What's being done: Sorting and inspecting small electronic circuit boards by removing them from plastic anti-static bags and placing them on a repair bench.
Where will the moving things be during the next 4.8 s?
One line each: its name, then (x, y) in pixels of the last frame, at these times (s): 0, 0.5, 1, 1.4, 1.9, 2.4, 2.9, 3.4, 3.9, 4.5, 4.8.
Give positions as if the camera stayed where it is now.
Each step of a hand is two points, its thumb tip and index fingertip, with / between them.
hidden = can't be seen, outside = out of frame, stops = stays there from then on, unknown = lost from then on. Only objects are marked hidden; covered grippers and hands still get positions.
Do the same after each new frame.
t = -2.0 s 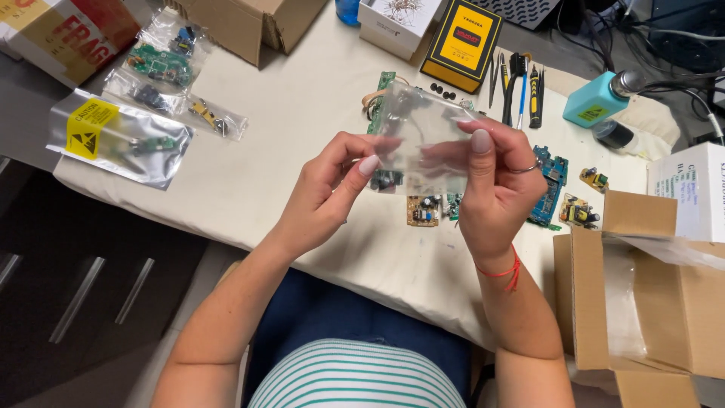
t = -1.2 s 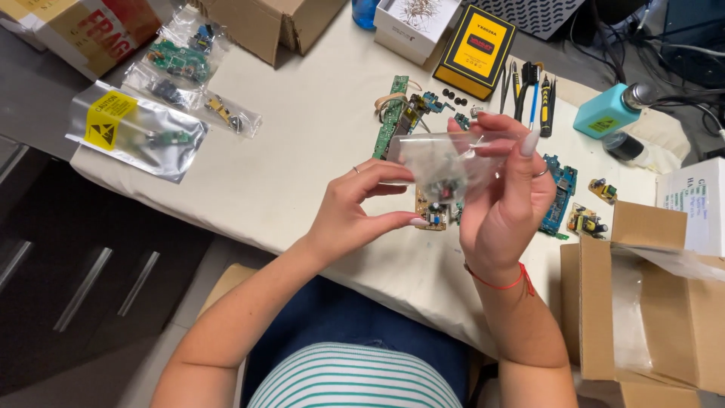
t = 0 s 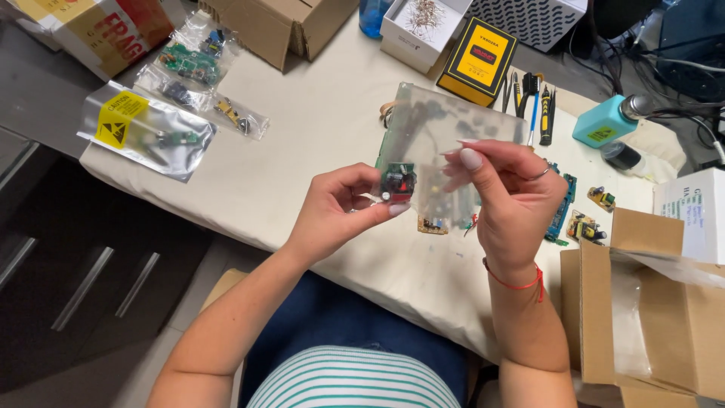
clear bag with small green and red circuit board: (442, 153) (429, 161) (413, 156) (398, 172) (406, 215) (422, 235) (424, 229) (409, 143) (406, 154) (397, 174) (394, 172)
left hand: (401, 207)/(400, 189) (399, 209)/(400, 188) (391, 202)/(384, 184) (389, 209)/(386, 183) (390, 233)/(393, 213) (384, 255)/(394, 231) (393, 246)/(406, 213) (382, 199)/(378, 171) (381, 202)/(378, 148) (381, 201)/(379, 155) (380, 202)/(373, 153)
right hand: (468, 152)/(467, 147) (451, 151)/(466, 152) (460, 169)/(458, 163) (383, 206)/(389, 164) (411, 202)/(396, 170) (416, 201)/(426, 213) (383, 186)/(387, 207) (509, 138)/(478, 94) (419, 182)/(432, 140) (424, 180)/(423, 162) (423, 182)/(415, 183)

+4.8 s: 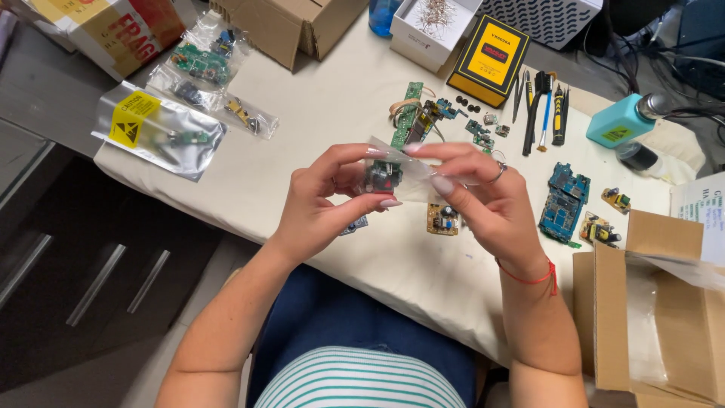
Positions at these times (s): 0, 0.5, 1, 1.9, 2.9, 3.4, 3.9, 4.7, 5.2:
clear bag with small green and red circuit board: (404, 172) (402, 168) (400, 166) (399, 161) (255, 103) (244, 90) (252, 92) (271, 92) (271, 92)
left hand: (390, 202)/(384, 153) (395, 192)/(371, 157) (385, 186)/(373, 147) (387, 175)/(379, 142) (249, 99)/(229, 88) (245, 89)/(228, 72) (240, 90)/(225, 74) (256, 59)/(260, 51) (369, 91)/(373, 86)
right hand: (434, 183)/(426, 183) (432, 164)/(425, 172) (427, 161)/(417, 169) (425, 157)/(421, 159) (646, 217)/(597, 216) (643, 246)/(627, 211) (636, 227)/(623, 201) outside outside

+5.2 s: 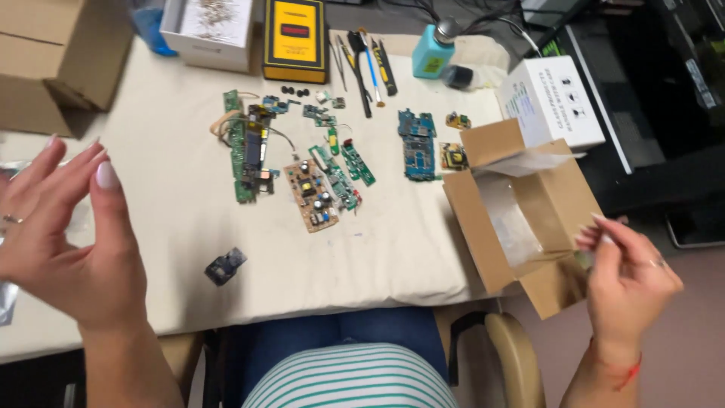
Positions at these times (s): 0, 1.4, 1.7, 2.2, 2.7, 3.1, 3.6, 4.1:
long clear plastic bag: hidden (518, 224) (524, 225) (547, 196) (417, 224) (345, 239) (326, 159) (255, 153)
left hand: (97, 165)/(101, 156) (275, 195)/(279, 199) (277, 197)/(279, 200) (273, 196)/(273, 195) (369, 280)/(370, 219) (358, 263)/(370, 235) (247, 204)/(246, 179) (156, 167)/(142, 145)
right hand: (615, 239)/(600, 221) (545, 237)/(534, 234) (548, 240)/(571, 252) (586, 199)/(583, 199) (385, 273)/(389, 262) (379, 247)/(374, 245) (406, 117)/(394, 121) (347, 127)/(339, 135)

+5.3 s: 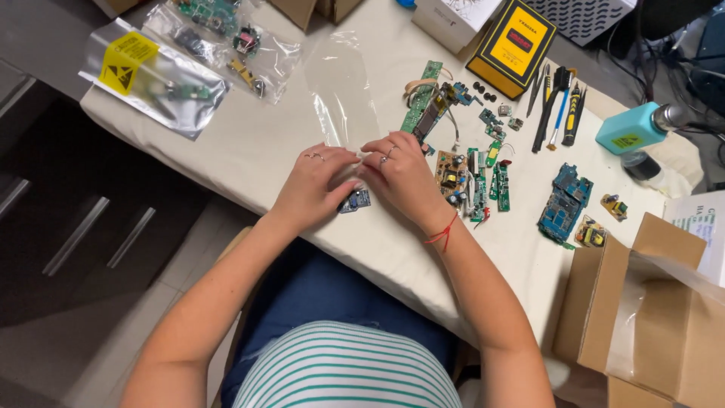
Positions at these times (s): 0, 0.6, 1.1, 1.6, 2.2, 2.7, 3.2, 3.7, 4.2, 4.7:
long clear plastic bag: (342, 93) (335, 100) (339, 111) (336, 108) (334, 107) (349, 123) (387, 142) (390, 138) (398, 139) (438, 157)
small dark blue circuit board: (356, 201) (356, 201) (356, 201) (354, 210) (376, 196) (407, 161) (419, 186) (421, 177) (423, 168) (425, 159)
left hand: (354, 183)/(359, 160) (341, 178)/(340, 166) (331, 178)/(339, 174) (331, 173)/(330, 169) (323, 176)/(333, 164) (356, 179)/(375, 161) (398, 193)/(422, 171) (403, 201)/(431, 179) (402, 194)/(433, 166) (415, 182)/(409, 136)
right hand: (361, 166)/(366, 165) (348, 171)/(352, 168) (349, 195)/(350, 189) (343, 222)/(355, 199) (363, 204)/(360, 191) (393, 185)/(402, 161) (430, 193)/(430, 185) (421, 179)/(426, 186) (418, 186)/(432, 192) (444, 187)/(459, 182)

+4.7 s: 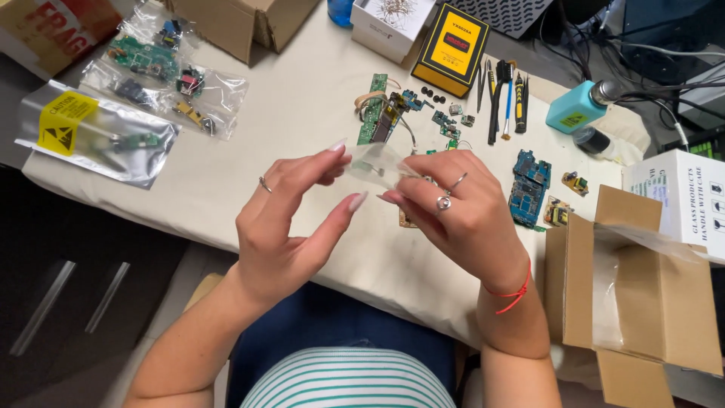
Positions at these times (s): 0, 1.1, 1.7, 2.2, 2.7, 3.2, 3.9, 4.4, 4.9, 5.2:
long clear plastic bag: (377, 167) (423, 142) (363, 141) (357, 170) (365, 172) (393, 157) (389, 159) (399, 162) (376, 133) (371, 125)
small dark blue circuit board: (372, 169) (344, 211) (350, 187) (347, 191) (363, 189) (390, 198) (397, 208) (397, 216) (379, 186) (376, 179)
left hand: (356, 195)/(336, 153) (341, 164)/(342, 178) (311, 144)/(320, 158) (317, 155)/(335, 159) (318, 165)/(322, 157) (365, 213)/(349, 144) (376, 221)/(384, 182) (380, 227)/(391, 195) (365, 200)/(368, 170) (350, 184)/(357, 165)
right hand: (389, 194)/(402, 187) (531, 109)/(584, 107) (416, 153)/(417, 137) (396, 169)/(396, 167) (415, 167)/(412, 169) (454, 155)/(452, 161) (450, 153)/(450, 160) (456, 149)/(467, 155) (411, 162)/(458, 105) (406, 161)/(451, 124)

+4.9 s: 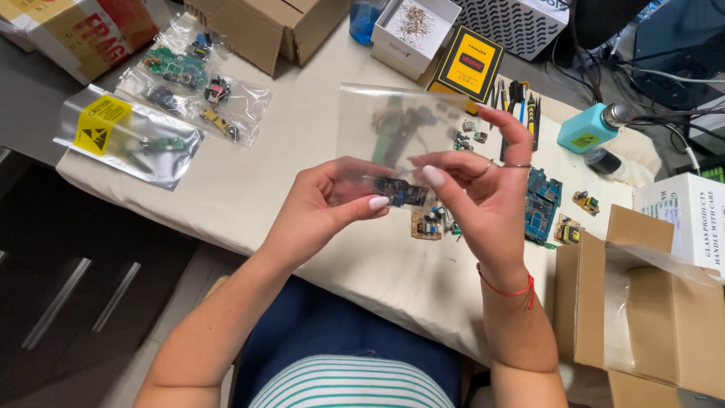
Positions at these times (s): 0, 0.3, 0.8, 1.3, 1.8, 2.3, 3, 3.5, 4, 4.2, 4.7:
long clear plastic bag: (399, 142) (395, 134) (389, 139) (391, 149) (386, 170) (385, 190) (371, 198) (368, 193) (370, 194) (369, 194) (361, 187)
small dark blue circuit board: (400, 192) (398, 185) (393, 181) (399, 183) (401, 187) (403, 186) (392, 188) (385, 181) (387, 180) (387, 180) (383, 174)
left hand: (385, 205)/(388, 177) (373, 189)/(378, 171) (347, 168)/(356, 160) (352, 178)/(357, 167) (349, 178)/(346, 174) (352, 177)/(344, 175) (382, 203)/(372, 184) (371, 191)/(362, 180) (377, 190)/(365, 179) (376, 191)/(365, 179) (372, 184)/(361, 170)
right hand: (432, 170)/(478, 118) (426, 169)/(471, 136) (426, 179)/(428, 165) (436, 177)/(445, 165) (441, 176)/(447, 173) (440, 174)/(448, 170) (425, 178)/(431, 174) (424, 169)/(440, 149) (409, 173)/(409, 171) (408, 173)/(408, 172) (398, 188)/(396, 168)

